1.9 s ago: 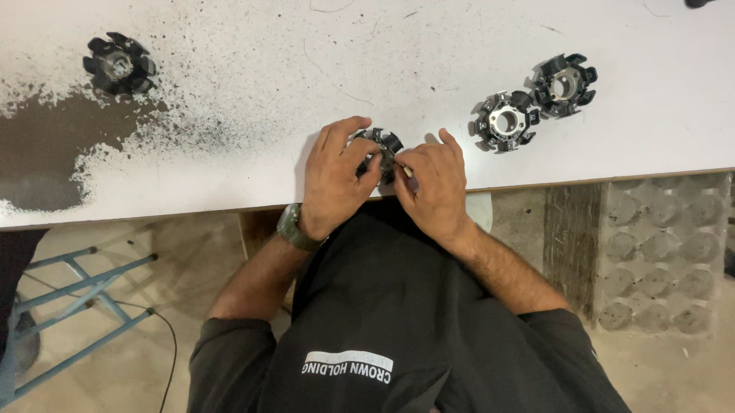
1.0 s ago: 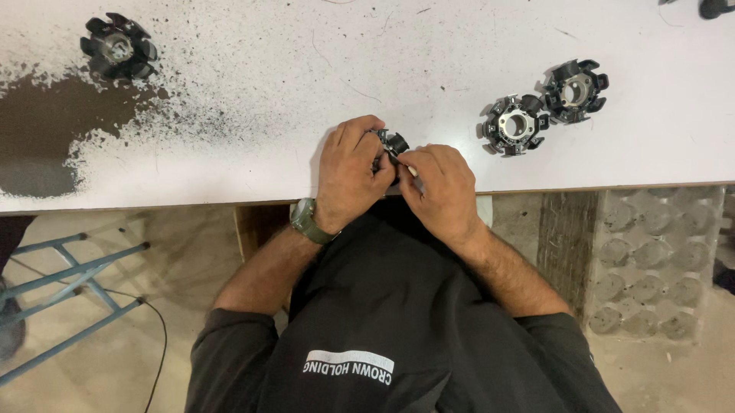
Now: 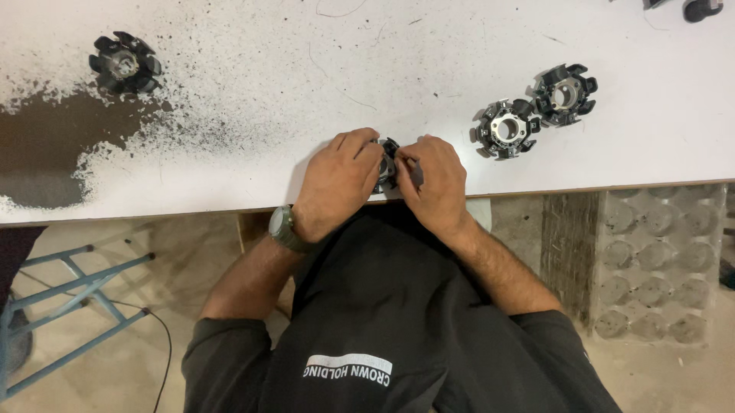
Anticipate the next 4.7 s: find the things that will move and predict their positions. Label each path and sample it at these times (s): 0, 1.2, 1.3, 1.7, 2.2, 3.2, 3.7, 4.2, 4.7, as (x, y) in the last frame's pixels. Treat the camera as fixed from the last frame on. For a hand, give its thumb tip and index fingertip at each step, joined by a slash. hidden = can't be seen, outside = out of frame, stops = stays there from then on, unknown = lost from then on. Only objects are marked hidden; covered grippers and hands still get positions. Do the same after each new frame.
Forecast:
black stator core with metal hub: (379, 165) (383, 168) (387, 166) (550, 105) (577, 89) stops
black stator core with metal hub: (124, 64) (124, 64) (124, 64) (124, 64) (124, 64) (124, 64) (433, 148) (420, 156) (418, 157)
small blade with cream handle: (404, 162) hidden hidden hidden (534, 124) (454, 159) (460, 152) (450, 173) (452, 171)
left hand: (374, 162)/(376, 149) (375, 169)/(371, 158) (383, 178)/(380, 164) (407, 241)/(406, 207) (356, 174)/(349, 147) (383, 184)/(390, 123) (427, 161)/(437, 139) (422, 160)/(423, 148) (420, 162)/(421, 150)
right hand: (400, 161)/(404, 152) (396, 167)/(396, 159) (402, 164)/(402, 155) (502, 114)/(504, 109) (532, 129)/(547, 120) (457, 162)/(467, 151) (455, 152)/(466, 140) (443, 169)/(452, 162) (444, 167)/(453, 160)

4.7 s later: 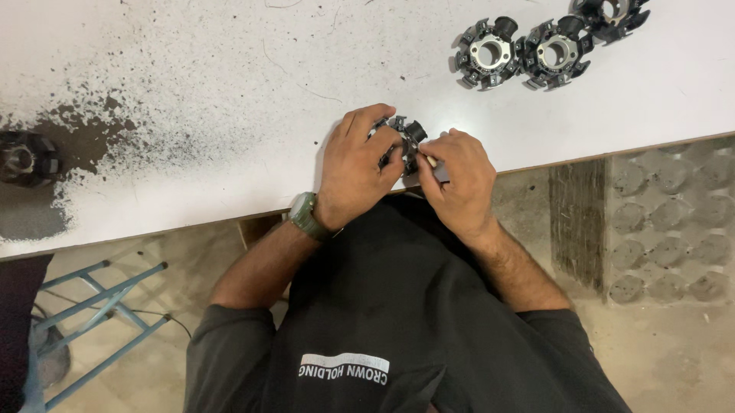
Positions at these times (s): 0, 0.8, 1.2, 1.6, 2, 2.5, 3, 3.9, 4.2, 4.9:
black stator core with metal hub: (397, 145) (397, 146) (400, 145) (397, 149) (401, 149) (402, 151) (404, 150) (405, 158) (407, 159) (416, 156)
left hand: (396, 152)/(395, 139) (403, 147)/(397, 141) (398, 149)/(395, 142) (396, 153)/(394, 142) (395, 154)/(397, 143) (396, 155)/(398, 144) (397, 148)/(393, 125) (394, 148)/(393, 133) (391, 152)/(393, 132) (368, 157)/(363, 142)

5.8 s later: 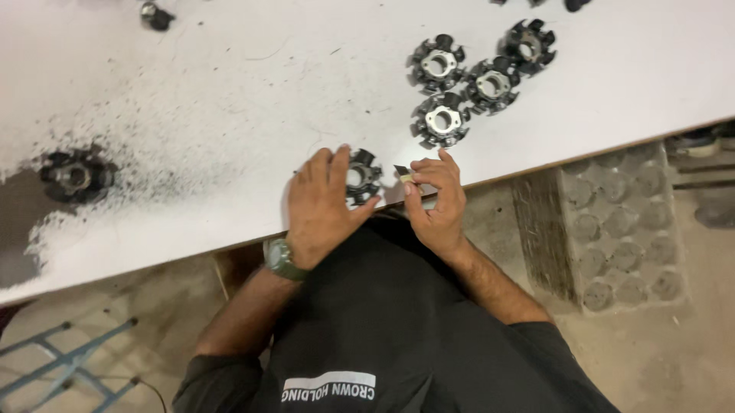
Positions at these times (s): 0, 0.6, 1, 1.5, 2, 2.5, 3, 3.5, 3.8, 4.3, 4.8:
black stator core with metal hub: (354, 178) (354, 181) (351, 184) stops
small blade with cream handle: (404, 174) (385, 178) (380, 193) (378, 195) (375, 193) (376, 192) (373, 191) (376, 190) (383, 185) (377, 184) (373, 191)
left hand: (371, 201)/(341, 146) (366, 187)/(359, 160) (356, 190)/(349, 179) (354, 189)/(347, 180) (349, 191)/(347, 181) (349, 185)/(343, 183) (352, 185)/(346, 181) (354, 185)/(347, 179) (344, 182)/(338, 162) (339, 174)/(337, 165) (338, 178)/(336, 167)
right hand: (409, 182)/(417, 176) (379, 176)/(384, 170) (375, 193)/(379, 183) (370, 193)/(373, 181) (369, 191)/(370, 181) (369, 191)/(371, 183) (367, 190)/(369, 181) (369, 189)/(368, 181) (376, 183)/(378, 178) (369, 181)/(371, 176) (364, 187)/(365, 180)

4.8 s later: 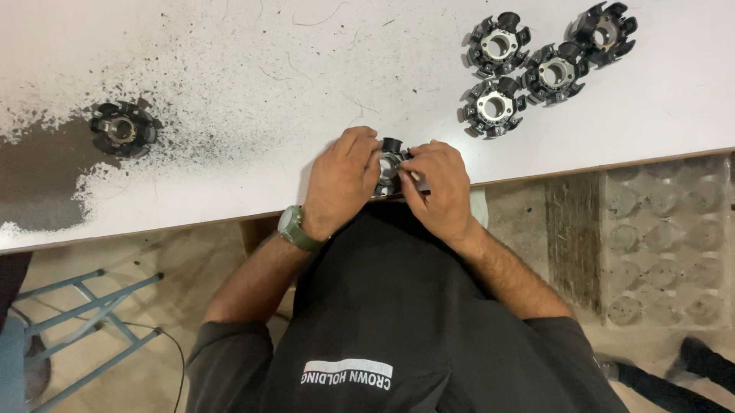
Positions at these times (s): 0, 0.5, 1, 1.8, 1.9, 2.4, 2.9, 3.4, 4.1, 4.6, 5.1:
black stator core with metal hub: (123, 128) (123, 128) (123, 128) (260, 139) (293, 139) (373, 157) (369, 159) (370, 159) (369, 157) (369, 162) (369, 163)
black stator core with metal hub: (387, 168) (384, 168) (383, 168) (456, 108) stops
small blade with cream handle: (413, 176) (405, 171) (430, 146) (470, 105) (468, 103) (416, 164) (401, 168) (400, 168) (396, 164) (399, 164) (403, 165)
left hand: (377, 158)/(376, 146) (371, 159)/(369, 149) (374, 169)/(371, 161) (291, 180)/(253, 100) (316, 173)/(312, 92) (384, 173)/(384, 146) (371, 163)/(371, 150) (372, 160)/(371, 149) (373, 158)/(370, 152) (373, 165)/(370, 156) (369, 163)/(358, 149)
right hand: (403, 170)/(407, 162) (399, 169)/(400, 159) (398, 168)/(397, 160) (464, 104)/(471, 103) (464, 106)/(472, 100) (415, 170)/(421, 159) (394, 168)/(395, 158) (392, 168)/(394, 157) (391, 167)/(392, 155) (387, 169)/(385, 163) (395, 161)/(398, 154)

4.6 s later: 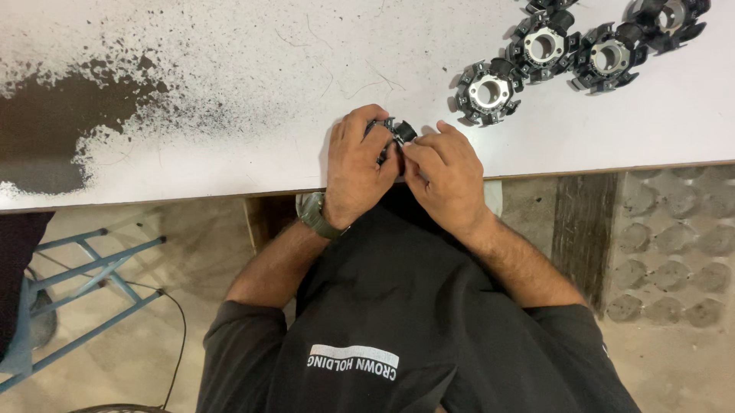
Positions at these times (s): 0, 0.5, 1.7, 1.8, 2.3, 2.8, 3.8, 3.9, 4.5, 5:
black stator core with metal hub: (608, 57) (608, 57) (608, 57) (608, 57) (608, 57) (608, 57) (605, 56) (627, 58) (689, 0) outside
black stator core with metal hub: (542, 46) (542, 46) (542, 46) (542, 46) (542, 46) (542, 46) (542, 46) (542, 46) (496, 63) (435, 53)
black stator core with metal hub: (388, 145) (389, 147) (391, 152) (391, 152) (390, 153) (393, 152) (497, 106) (501, 101) (517, 55) (465, 52)
black stator core with metal hub: (488, 92) (488, 92) (488, 92) (488, 92) (488, 92) (488, 92) (471, 108) (478, 103) (501, 57) (441, 49)
black stator core with metal hub: (670, 17) (670, 17) (670, 17) (670, 17) (670, 17) (670, 17) (670, 17) (670, 17) (667, 5) outside
small blade with cream handle: (422, 150) (425, 151) (420, 160) (418, 160) hidden hidden (550, 133) stops
left hand: (392, 147)/(389, 137) (388, 146)/(378, 130) (381, 144)/(383, 131) (380, 146)/(382, 133) (375, 153)/(376, 146) (379, 154)/(378, 140) (479, 143)/(508, 69) (490, 136)/(517, 56) (506, 97)/(542, 13) (447, 95)/outside
right hand: (407, 154)/(407, 147) (417, 146)/(421, 138) (409, 157)/(413, 148) (407, 157)/(411, 148) (405, 160)/(408, 153) (408, 159)/(408, 148) (554, 79)/(590, 62) (574, 75)/(612, 59) (617, 9)/outside (516, 19)/outside

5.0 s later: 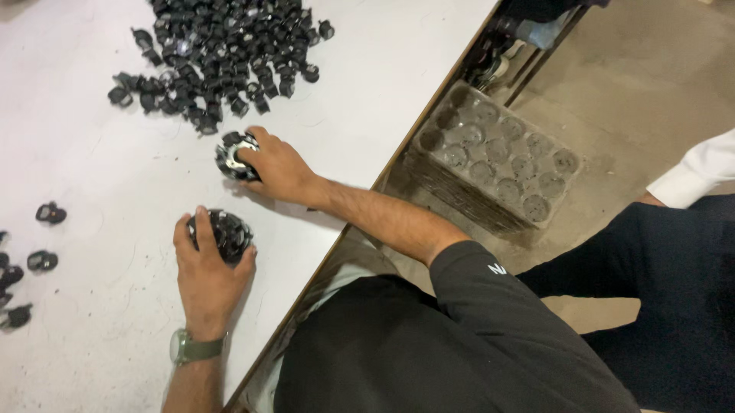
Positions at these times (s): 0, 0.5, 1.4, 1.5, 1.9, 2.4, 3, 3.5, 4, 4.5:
black stator core with metal hub: (239, 154) (398, 81) hidden hidden hidden hidden hidden hidden hidden hidden
black stator core with metal hub: (222, 242) (310, 150) hidden hidden hidden hidden hidden hidden hidden hidden
black stator core with metal hub: (218, 235) (305, 143) hidden hidden hidden hidden hidden hidden hidden hidden
black stator core with metal hub: (220, 239) (308, 146) hidden hidden hidden hidden hidden hidden hidden hidden
black stator core with metal hub: (240, 161) (401, 90) hidden hidden hidden hidden hidden hidden hidden hidden
black stator core with metal hub: (239, 157) (400, 87) hidden hidden hidden hidden hidden hidden hidden hidden
small blade with cream handle: (325, 207) (325, 207) (292, 177) (270, 184) (162, 217) (191, 333) (288, 217) (285, 225) stops
small black plastic bobbin: outside outside outside outside outside outside outside (28, 360) hidden hidden
small black plastic bobbin: (42, 262) (42, 262) (42, 262) (42, 262) (42, 262) (42, 262) (42, 262) (42, 262) (43, 259) (109, 209)
small black plastic bobbin: (51, 213) (51, 213) (51, 213) (51, 213) (51, 213) (51, 213) (51, 213) (51, 213) (51, 213) (137, 192)
left hand: (254, 251)/(199, 208) (328, 168)/(298, 110) outside outside (132, 240)/(89, 220) (264, 403)/(230, 360) outside (22, 345)/outside (94, 229)/(3, 232) (173, 188)/(144, 179)
right hand: (242, 187)/(239, 155) (380, 110)/(399, 77) (281, 182)/(282, 167) (224, 180)/(225, 164) (137, 220)/(141, 205) (184, 342)/(173, 319) (285, 221)/(287, 219) (282, 230)/(285, 230) stops

